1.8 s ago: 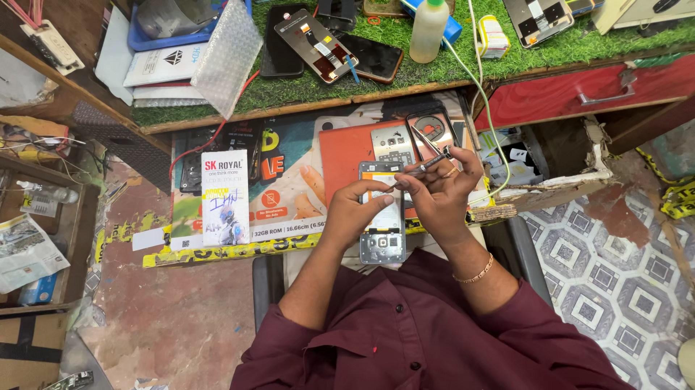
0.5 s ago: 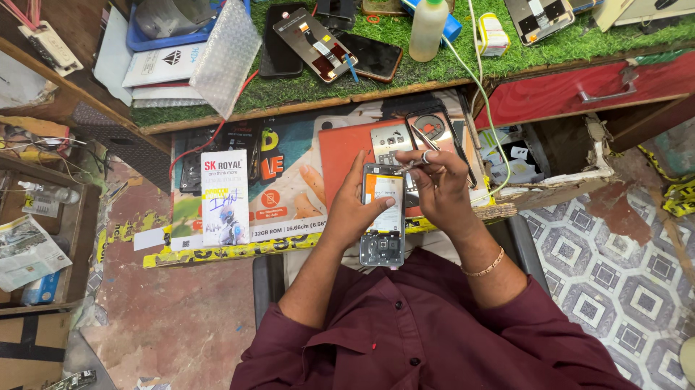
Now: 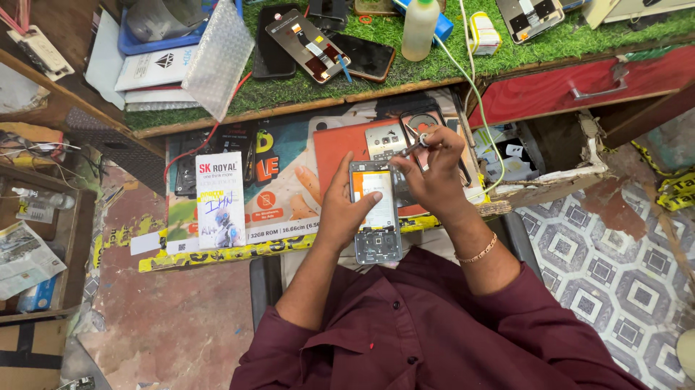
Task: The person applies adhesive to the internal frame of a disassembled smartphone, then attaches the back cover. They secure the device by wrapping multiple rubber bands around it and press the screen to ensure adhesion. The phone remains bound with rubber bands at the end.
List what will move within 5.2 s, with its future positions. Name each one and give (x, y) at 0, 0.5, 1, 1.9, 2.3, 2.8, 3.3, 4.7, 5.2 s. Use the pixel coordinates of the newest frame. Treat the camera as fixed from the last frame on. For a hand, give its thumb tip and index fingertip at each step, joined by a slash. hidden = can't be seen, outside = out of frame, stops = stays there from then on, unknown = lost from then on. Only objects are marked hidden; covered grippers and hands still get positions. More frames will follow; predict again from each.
disassembled smartphone: (375, 212) (373, 210) (375, 214) (352, 215) (361, 219) (360, 219) (362, 220) (361, 223) (354, 214)
silver precision screwdriver: (412, 149) (404, 148) (407, 150) (380, 141) (381, 154) (388, 153) (391, 157) (385, 165) (404, 154)
left hand: (379, 196)/(353, 154) (377, 194)/(353, 154) (378, 195)/(356, 155) (344, 188)/(331, 156) (355, 194)/(342, 163) (355, 195)/(342, 164) (353, 195)/(339, 165) (355, 198)/(340, 166) (339, 189)/(323, 163)
right hand: (398, 159)/(429, 139) (390, 160)/(415, 143) (395, 167)/(420, 153) (378, 150)/(396, 129) (373, 164)/(395, 147) (379, 166)/(401, 145) (379, 170)/(404, 151) (366, 173)/(397, 159) (388, 160)/(417, 134)

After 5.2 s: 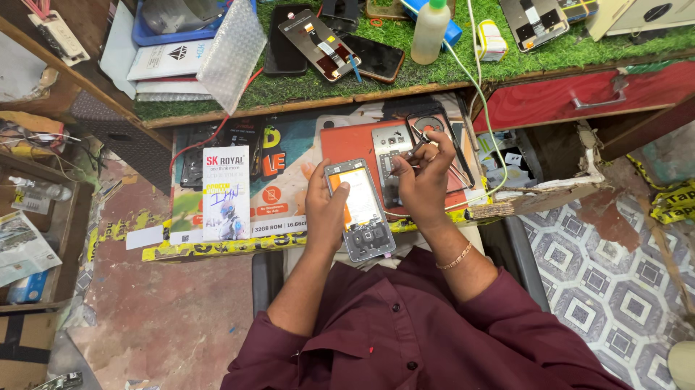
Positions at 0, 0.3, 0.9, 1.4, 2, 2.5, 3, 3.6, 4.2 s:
silver precision screwdriver: (412, 153) (410, 153) (409, 154) (404, 168) (403, 166) (423, 151) (412, 155) (402, 159) (411, 159)
left hand: (346, 186)/(331, 160) (349, 186)/(332, 160) (374, 197)/(375, 185) (360, 188)/(365, 185) (365, 193)/(367, 187) (373, 200)/(339, 156) (373, 200)/(352, 165) stops
right hand: (396, 158)/(426, 134) (393, 161)/(423, 133) (397, 155)/(432, 130) (389, 175)/(429, 153) (384, 177)/(426, 151) (407, 160)/(446, 140) (398, 165)/(431, 146) (399, 170)/(419, 155) (395, 168)/(431, 148)

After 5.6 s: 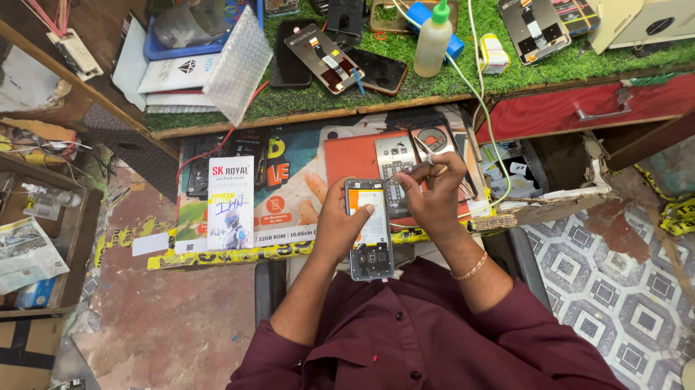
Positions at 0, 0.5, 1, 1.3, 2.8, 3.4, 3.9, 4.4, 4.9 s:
disassembled smartphone: (369, 230) (367, 229) (310, 209) (332, 213) (374, 191) (362, 199) stops
silver precision screwdriver: (417, 168) (401, 166) (365, 175) (309, 231) stops
yellow glue tube with blue nozzle: (493, 53) (493, 53) (493, 53) (493, 53) (493, 53) (493, 53) (490, 50) (459, 35) (429, 75)
left hand: (371, 209)/(357, 181) (369, 208)/(356, 179) (298, 186)/(301, 166) (307, 186)/(332, 171) (351, 173)/(392, 167) (324, 179)/(375, 171) (326, 184)/(380, 181) stops
right hand: (397, 176)/(431, 157) (393, 180)/(413, 161) (355, 172)/(356, 146) (395, 149)/(392, 130) (394, 155)/(393, 162) (473, 81)/(479, 79) (495, 77)/(488, 61) (487, 50)/(496, 37) (452, 87)/(448, 81)

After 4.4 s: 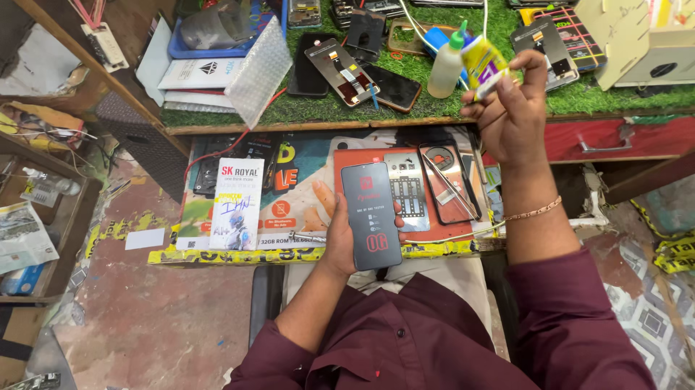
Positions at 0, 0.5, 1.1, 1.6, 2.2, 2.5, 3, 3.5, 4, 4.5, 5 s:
yellow glue tube with blue nozzle: (484, 65) (449, 100) (435, 110) (433, 119) (425, 128) stops
right hand: (506, 80)/(515, 69) (467, 111)/(463, 105) (427, 147)/(439, 136) (424, 151)/(434, 139) stops

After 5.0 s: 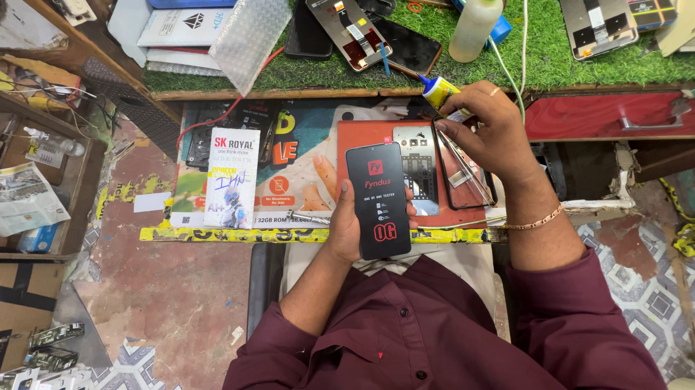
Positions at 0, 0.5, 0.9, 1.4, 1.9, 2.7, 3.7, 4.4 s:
disassembled smartphone: (378, 200) (379, 201) (379, 201) (379, 201) (379, 201) (379, 201) (398, 173) (394, 202)
yellow glue tube with blue nozzle: (444, 94) (443, 95) (444, 95) (444, 95) (444, 96) (444, 96) (449, 91) (433, 153)
left hand: (340, 179)/(399, 179) (340, 179)/(400, 180) (340, 179)/(400, 182) (340, 179)/(400, 183) (341, 180)/(401, 182) (340, 181)/(400, 183) (379, 165)/(392, 152) (368, 172)/(419, 170)
right hand: (439, 125)/(448, 110) (439, 126)/(448, 110) (439, 125)/(447, 110) (439, 126)/(447, 111) (438, 125)/(447, 110) (438, 126)/(447, 111) (442, 121)/(455, 95) (437, 161)/(435, 143)

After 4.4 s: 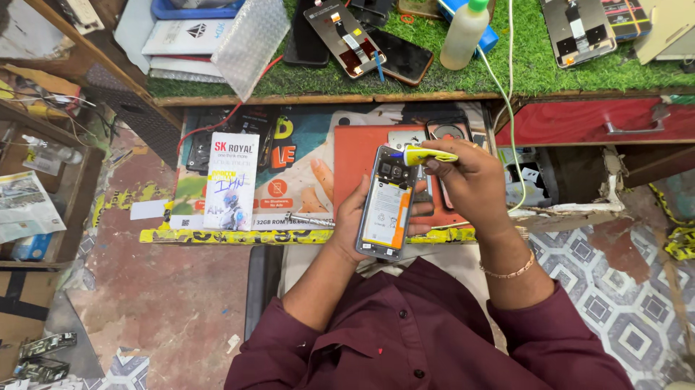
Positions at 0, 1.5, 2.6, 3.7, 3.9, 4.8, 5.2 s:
yellow glue tube with blue nozzle: (424, 155) (417, 167) (404, 193) (388, 243) (397, 246) (432, 236) (437, 206)
right hand: (428, 162)/(425, 146) (428, 167)/(428, 164) (415, 191)/(412, 190) (406, 238)/(394, 231) (415, 241)/(401, 236) (456, 238)/(441, 230) (463, 211)/(448, 203)

